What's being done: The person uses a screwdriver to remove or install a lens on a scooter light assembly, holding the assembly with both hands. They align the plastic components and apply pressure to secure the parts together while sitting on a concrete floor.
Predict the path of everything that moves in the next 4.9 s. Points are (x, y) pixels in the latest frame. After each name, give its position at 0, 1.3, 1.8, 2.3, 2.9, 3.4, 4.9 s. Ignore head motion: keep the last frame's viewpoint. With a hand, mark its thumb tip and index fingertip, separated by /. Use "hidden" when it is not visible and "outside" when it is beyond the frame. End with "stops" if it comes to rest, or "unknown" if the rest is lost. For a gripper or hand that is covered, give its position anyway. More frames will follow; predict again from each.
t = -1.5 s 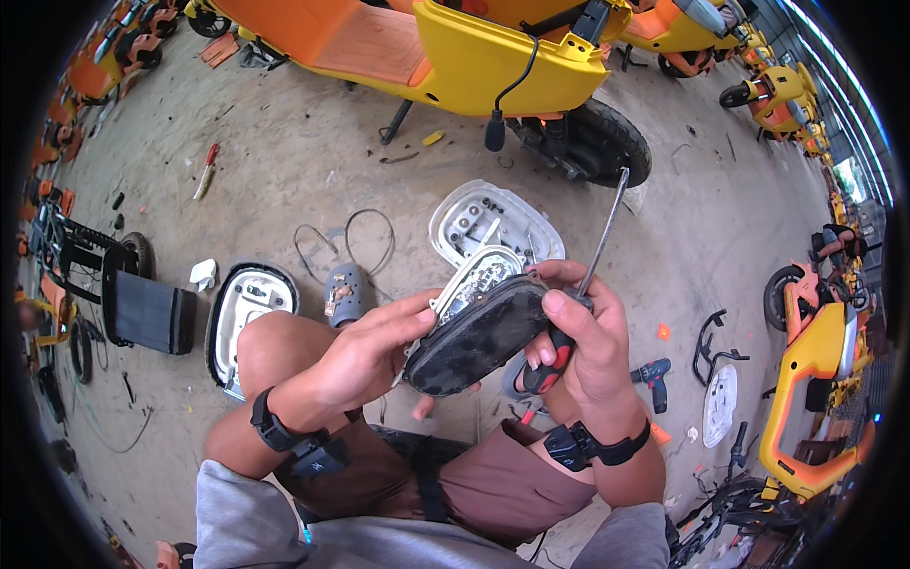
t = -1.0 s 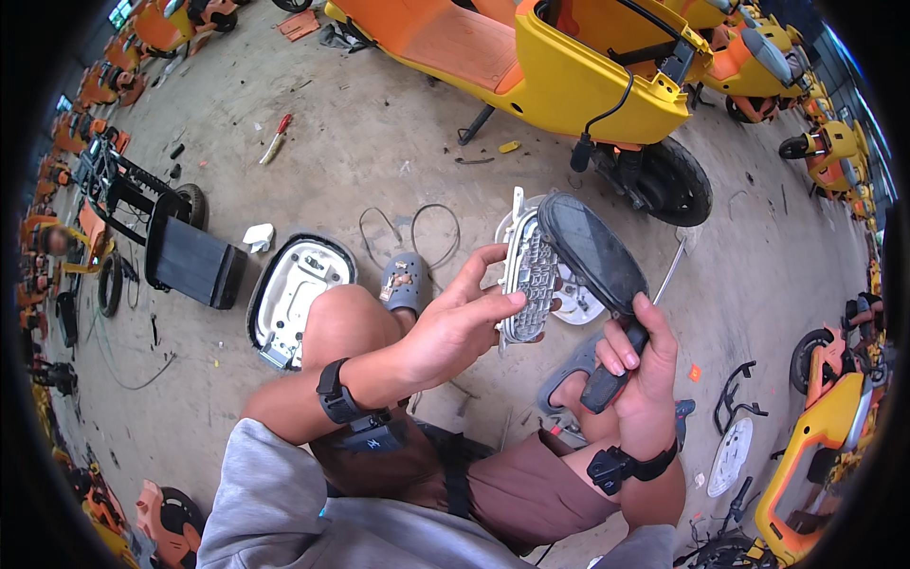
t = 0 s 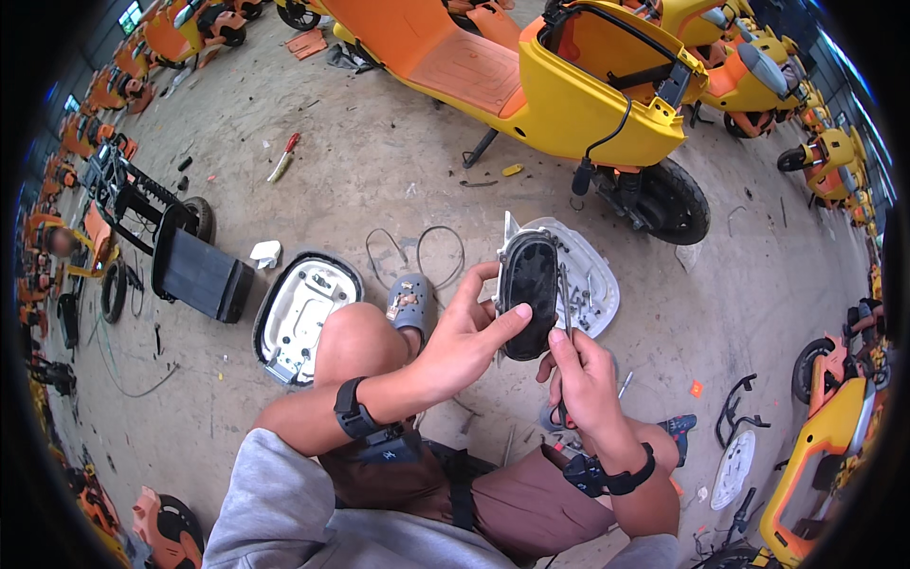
dark oval lens cover: (530, 296) (552, 333) (568, 329) (570, 306) (548, 294) (567, 304) (551, 344)
white and chrome light assembly: (505, 282) hidden (594, 272) (606, 261) (565, 297) (612, 253) (564, 299)
red and black screwdriver: (567, 341) (611, 348) (618, 349) (627, 338) (624, 337) (629, 342) (620, 354)
left hand: (526, 310)/(511, 273) (543, 338)/(545, 305) (547, 329)/(553, 309) (524, 316)/(540, 311) (488, 289)/(509, 313) (521, 320)/(524, 295) (542, 341)/(544, 314)
right hand: (556, 333)/(543, 357) (587, 328)/(577, 317) (606, 314)/(593, 323) (644, 300)/(599, 305) (635, 305)/(586, 297) (627, 305)/(596, 312) (577, 342)/(578, 331)

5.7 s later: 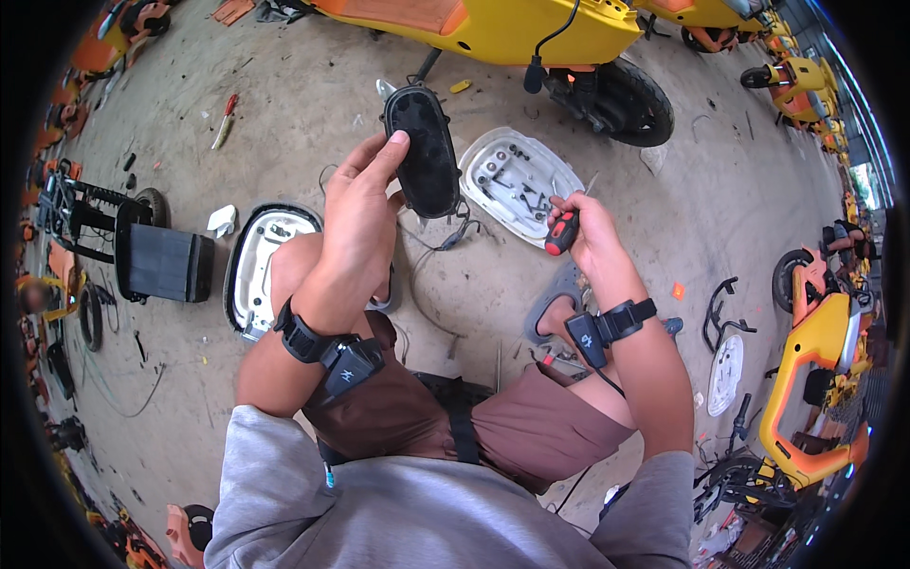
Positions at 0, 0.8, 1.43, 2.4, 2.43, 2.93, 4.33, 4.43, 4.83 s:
dark oval lens cover: (424, 152) (373, 129) (379, 135) (409, 142) (411, 142) (420, 135) (426, 145) stops
white and chrome light assembly: (388, 100) (321, 91) (334, 93) (354, 118) (355, 118) (364, 109) (369, 115) stops
red and black screwdriver: (570, 220) (492, 265) (496, 253) (562, 251) (556, 255) (552, 262) (542, 266) stops
left hand: (400, 134)/(409, 133) (345, 121)/(349, 119) (349, 126)/(357, 125) (383, 137)/(377, 137) (385, 138)/(379, 138) (402, 134)/(386, 132) (406, 140)/(392, 138) (407, 140)/(393, 139) (417, 145)/(397, 140)
right hand: (562, 202)/(560, 198) (482, 273)/(497, 263) (487, 259)/(499, 251) (582, 279)/(562, 236) (579, 282)/(561, 240) (573, 293)/(562, 253) (562, 295)/(551, 252) stops

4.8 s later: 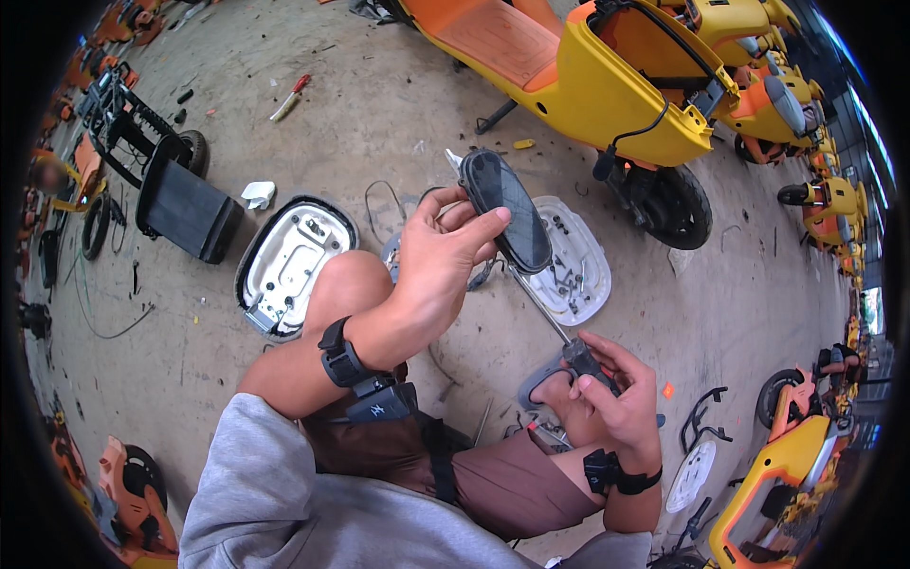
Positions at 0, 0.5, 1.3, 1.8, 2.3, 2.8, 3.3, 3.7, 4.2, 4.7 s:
dark oval lens cover: (508, 212) (510, 214) (507, 212) (523, 233) (507, 232) (489, 218) (477, 210) (479, 210) (479, 211) (485, 216)
white and chrome light assembly: (458, 164) (459, 168) (457, 166) (486, 176) (487, 172) hidden hidden hidden hidden hidden
red and black screwdriver: (573, 349) (574, 349) (630, 322) (678, 327) (617, 416) (609, 409) stops
left hand: (499, 208)/(476, 193) (503, 212)/(475, 191) (503, 205)/(475, 188) (516, 228)/(492, 204) (492, 222)/(487, 200) (471, 205)/(479, 200) (459, 195)/(471, 192) (463, 197)/(473, 192) (461, 197)/(471, 190) (467, 204)/(477, 195)
right hand: (584, 380)/(581, 338) (586, 383)/(583, 339) (627, 361)/(644, 319) (650, 333)/(645, 320) (605, 416)/(596, 410) (597, 406)/(586, 400) stops

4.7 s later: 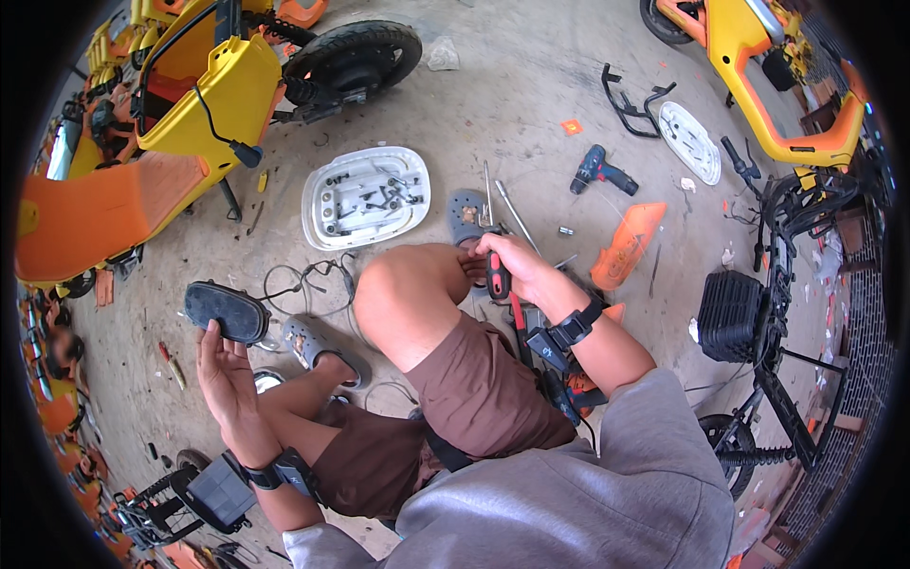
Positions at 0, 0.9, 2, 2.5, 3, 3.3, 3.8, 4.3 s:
dark oval lens cover: (226, 312) (228, 314) (240, 306) (257, 304) (264, 295) (260, 264) stops
white and chrome light assembly: hidden hidden (194, 308) (236, 307) (263, 317) (213, 223) stops
red and black screwdriver: (493, 235) (494, 232) (500, 234) (304, 256) (293, 262) (303, 238) stops
left hand: (210, 327)/(209, 314) (211, 328)/(210, 314) (226, 320)/(219, 309) (239, 310)/(242, 288) (244, 312)/(246, 287) (270, 335)/(268, 301) stops
right hand: (477, 245)/(468, 255) (479, 243)/(468, 255) (500, 222)/(492, 234) (276, 286)/(298, 271) (278, 298)/(293, 299) (280, 277)/(287, 277) (280, 284)/(285, 278) (281, 292)/(287, 283)

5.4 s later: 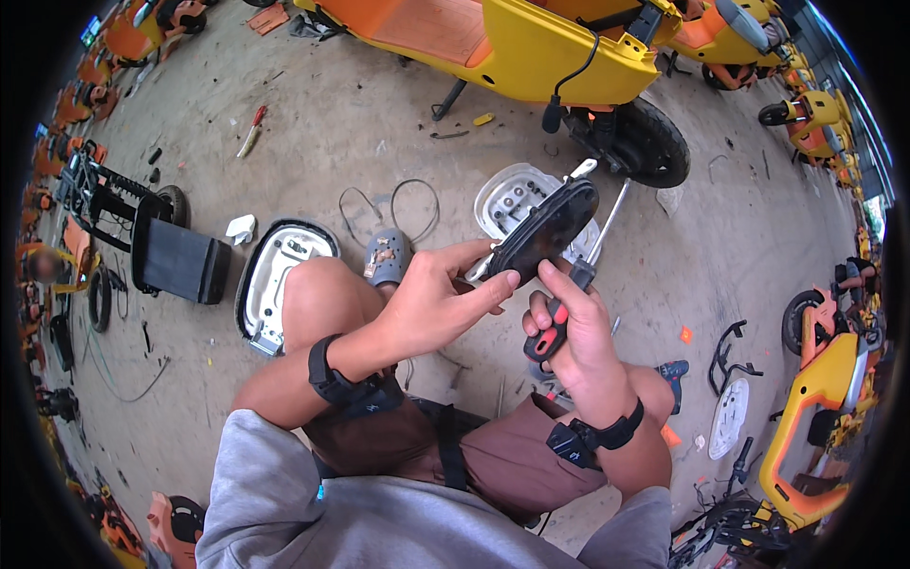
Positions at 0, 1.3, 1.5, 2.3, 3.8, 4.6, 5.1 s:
dark oval lens cover: (545, 235) (496, 236) (496, 238) (506, 260) (504, 232) (498, 230) (487, 229)
white and chrome light assembly: (529, 222) (495, 220) (496, 221) (506, 246) (499, 216) (493, 214) (481, 217)
red and black screwdriver: (584, 270) (568, 320) (566, 320) (702, 87) (624, 308) (602, 299) (593, 287)
left hand: (514, 278)/(515, 256) (472, 264)/(471, 234) (472, 266)/(470, 238) (484, 283)/(485, 255) (479, 261)/(482, 226) (474, 263)/(473, 229) (469, 261)/(467, 224)
right hand: (554, 263)/(542, 264) (583, 356)/(588, 312) (580, 357)/(585, 314) (678, 128)/(706, 97) (700, 355)/(678, 309) (676, 330)/(653, 294) (669, 289)/(644, 276)

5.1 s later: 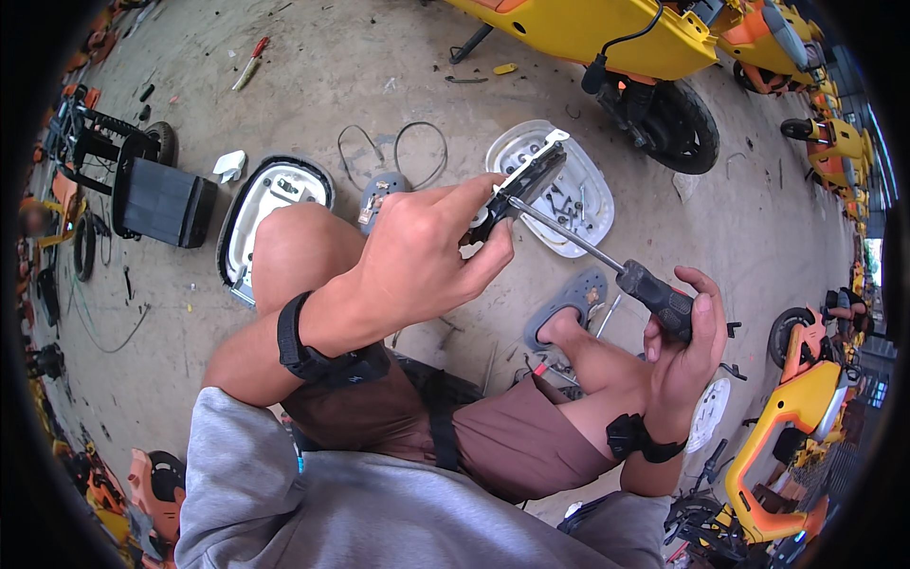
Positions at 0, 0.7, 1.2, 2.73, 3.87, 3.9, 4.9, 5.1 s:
dark oval lens cover: (522, 189) (512, 179) (508, 184) stops
white and chrome light assembly: (518, 174) (504, 164) (502, 169) (497, 177) stops
red and black screwdriver: (626, 273) (618, 258) (611, 256) (605, 260) stops
left hand: (495, 225)/(499, 180) (491, 219)/(491, 175) (492, 223)/(490, 178) (488, 226)/(487, 181) (488, 226)/(485, 183) (487, 226)/(485, 183) (488, 224)/(476, 194) (488, 223)/(485, 183)
right hand: (710, 294)/(679, 271) (712, 293)/(695, 264) (700, 294)/(700, 243) (689, 295)/(685, 250) (694, 292)/(683, 252) (693, 290)/(682, 252) (676, 295)/(676, 255) (682, 298)/(679, 257)

